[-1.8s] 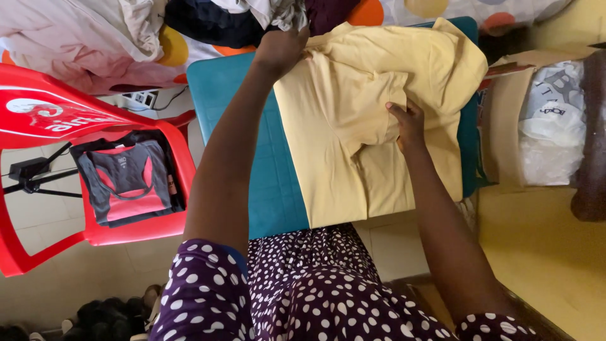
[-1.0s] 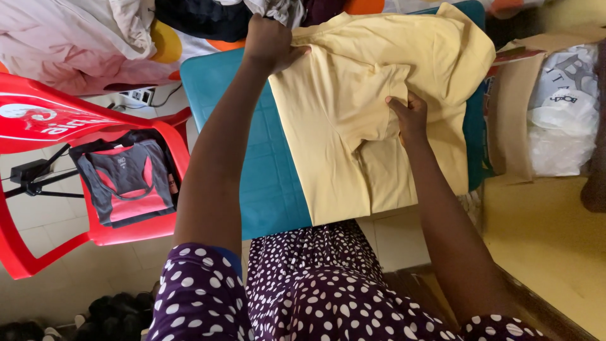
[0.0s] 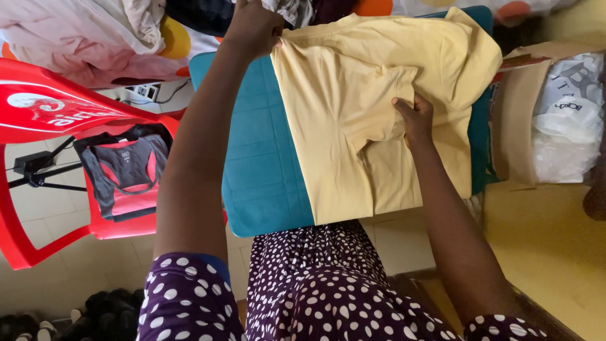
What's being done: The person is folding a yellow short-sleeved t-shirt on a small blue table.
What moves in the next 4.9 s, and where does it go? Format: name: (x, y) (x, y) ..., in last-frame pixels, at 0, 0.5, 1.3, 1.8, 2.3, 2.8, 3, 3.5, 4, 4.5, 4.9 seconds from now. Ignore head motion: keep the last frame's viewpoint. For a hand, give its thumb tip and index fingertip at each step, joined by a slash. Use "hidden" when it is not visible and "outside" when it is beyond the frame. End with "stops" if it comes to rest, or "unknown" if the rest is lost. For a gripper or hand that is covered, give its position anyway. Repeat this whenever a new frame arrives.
yellow short-sleeved t-shirt: (379, 117) (379, 114) (380, 114) (383, 115) (383, 117) (381, 124) (381, 128) (373, 134) (379, 136) (383, 133) (386, 134)
left hand: (282, 40)/(277, 36) (281, 49)/(259, 34) (327, 109)/(324, 85) (327, 104)/(316, 76) (305, 82)/(309, 64) (291, 126)/(285, 120) (292, 129)/(286, 134) (280, 147)/(278, 147) (289, 152)/(291, 148) (311, 165)/(308, 165) (326, 177)/(309, 181)
right hand: (394, 99)/(395, 91) (393, 100)/(393, 92) (390, 96)/(393, 92) (310, 161)/(305, 143) (307, 180)/(303, 161) (331, 174)/(331, 175) (331, 168)/(329, 169) (344, 174)/(351, 158) (349, 181)/(362, 159) (370, 175)/(378, 160) (374, 168)/(378, 159)

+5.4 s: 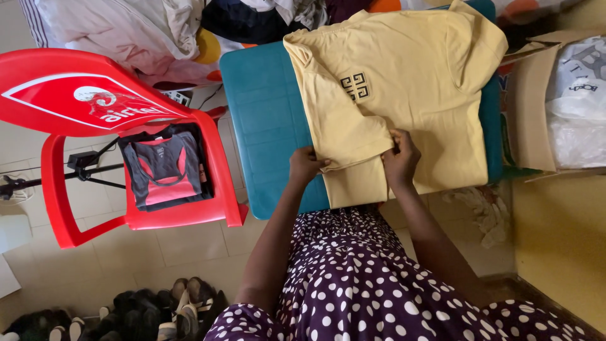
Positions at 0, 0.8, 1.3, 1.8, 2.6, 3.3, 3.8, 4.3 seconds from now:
left hand: (329, 161)/(322, 157) (330, 161)/(319, 169) (324, 161)/(309, 159) (340, 134)/(334, 108) (333, 104)/(316, 75) (344, 125)/(338, 97) (354, 131)/(332, 95) (345, 168)/(350, 151)
right hand: (387, 140)/(392, 132) (387, 144)/(392, 138) (386, 152)/(387, 140) (347, 134)/(342, 128) (326, 146)/(344, 112) (349, 125)/(345, 105) (367, 149)/(375, 125) (367, 142)/(361, 124)

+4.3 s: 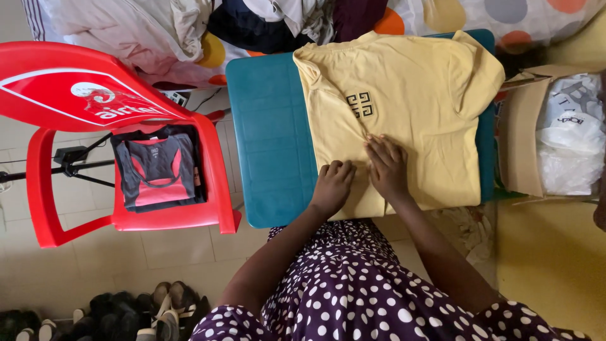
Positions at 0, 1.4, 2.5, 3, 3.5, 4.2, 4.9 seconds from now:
left hand: (347, 184)/(353, 167) (350, 135)/(342, 105) (312, 64)/(311, 60) (314, 71)/(310, 52) (313, 76)/(306, 42) (322, 174)/(312, 150) (353, 166)/(336, 136)
right hand: (371, 160)/(366, 142) (345, 159)/(357, 129) (348, 157)/(357, 125) (352, 154)/(357, 126) (352, 153)/(356, 126) (353, 155)/(366, 127) (373, 161)/(383, 134)

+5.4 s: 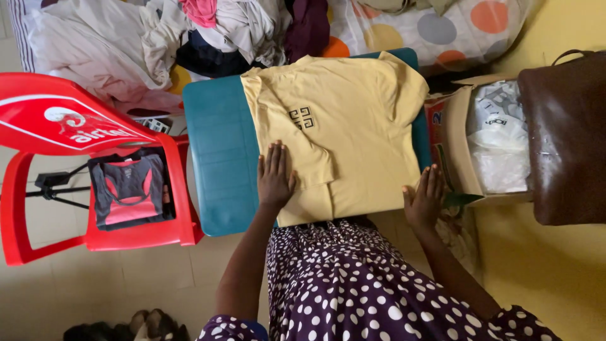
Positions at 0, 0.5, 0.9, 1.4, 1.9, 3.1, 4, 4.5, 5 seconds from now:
yellow short-sleeved t-shirt: (337, 137) (344, 132) (345, 134) (344, 136) (339, 136) (330, 135) (325, 134) stops
left hand: (295, 169)/(280, 143) (286, 190)/(272, 197) (276, 198)/(270, 199) (281, 187)/(272, 186) (268, 181)/(260, 182) (266, 159)/(258, 153) unknown
right hand: (403, 186)/(429, 166) (415, 167)/(426, 155) (413, 151)/(422, 150) (410, 151)/(416, 156) (401, 151)/(402, 147) (396, 101)/(396, 90) (397, 85)/(398, 76) (414, 87)/(415, 83) (422, 109)/(420, 105)

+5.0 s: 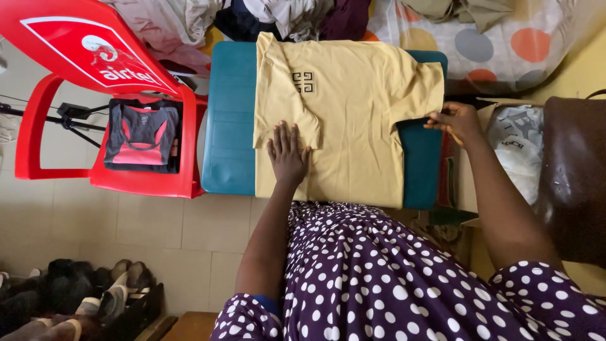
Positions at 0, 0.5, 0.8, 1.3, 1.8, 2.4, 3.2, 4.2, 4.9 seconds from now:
yellow short-sleeved t-shirt: (333, 121) (331, 121) (333, 121) (332, 119) (334, 116) (313, 107) (314, 116) (279, 102) (281, 108)
left hand: (308, 146)/(292, 124) (307, 144)/(291, 123) (308, 143)/(292, 121) (309, 139)/(295, 121) (410, 124)/(409, 101) (343, 83)/(342, 88) (336, 66)/(334, 64) (286, 15)/(287, 27) (280, 29)/(285, 36)
right hand: (432, 113)/(431, 109) (422, 117)/(420, 110) (430, 113)/(428, 111) (432, 112)/(436, 106) (418, 116)/(429, 101) (398, 207)/(391, 211) (363, 219)/(368, 220) (318, 218)/(330, 214) (284, 220)/(289, 216)

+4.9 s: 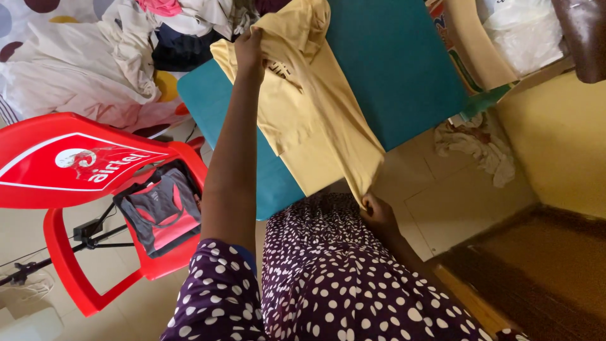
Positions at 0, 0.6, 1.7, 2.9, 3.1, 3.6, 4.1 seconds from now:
yellow short-sleeved t-shirt: (301, 106) (301, 105) (310, 102) (312, 94) stops
left hand: (257, 27)/(265, 31) (270, 64)/(267, 59) (280, 66)/(283, 64) (343, 148)/(344, 146) (357, 149)/(354, 146) (351, 163)/(346, 160) (357, 168)/(354, 171)
right hand: (362, 211)/(364, 204) (356, 209)/(359, 206) (373, 206)/(376, 206) (398, 138)/(402, 140) (401, 140)/(405, 142) (399, 137)/(403, 136) (394, 137)/(399, 136)

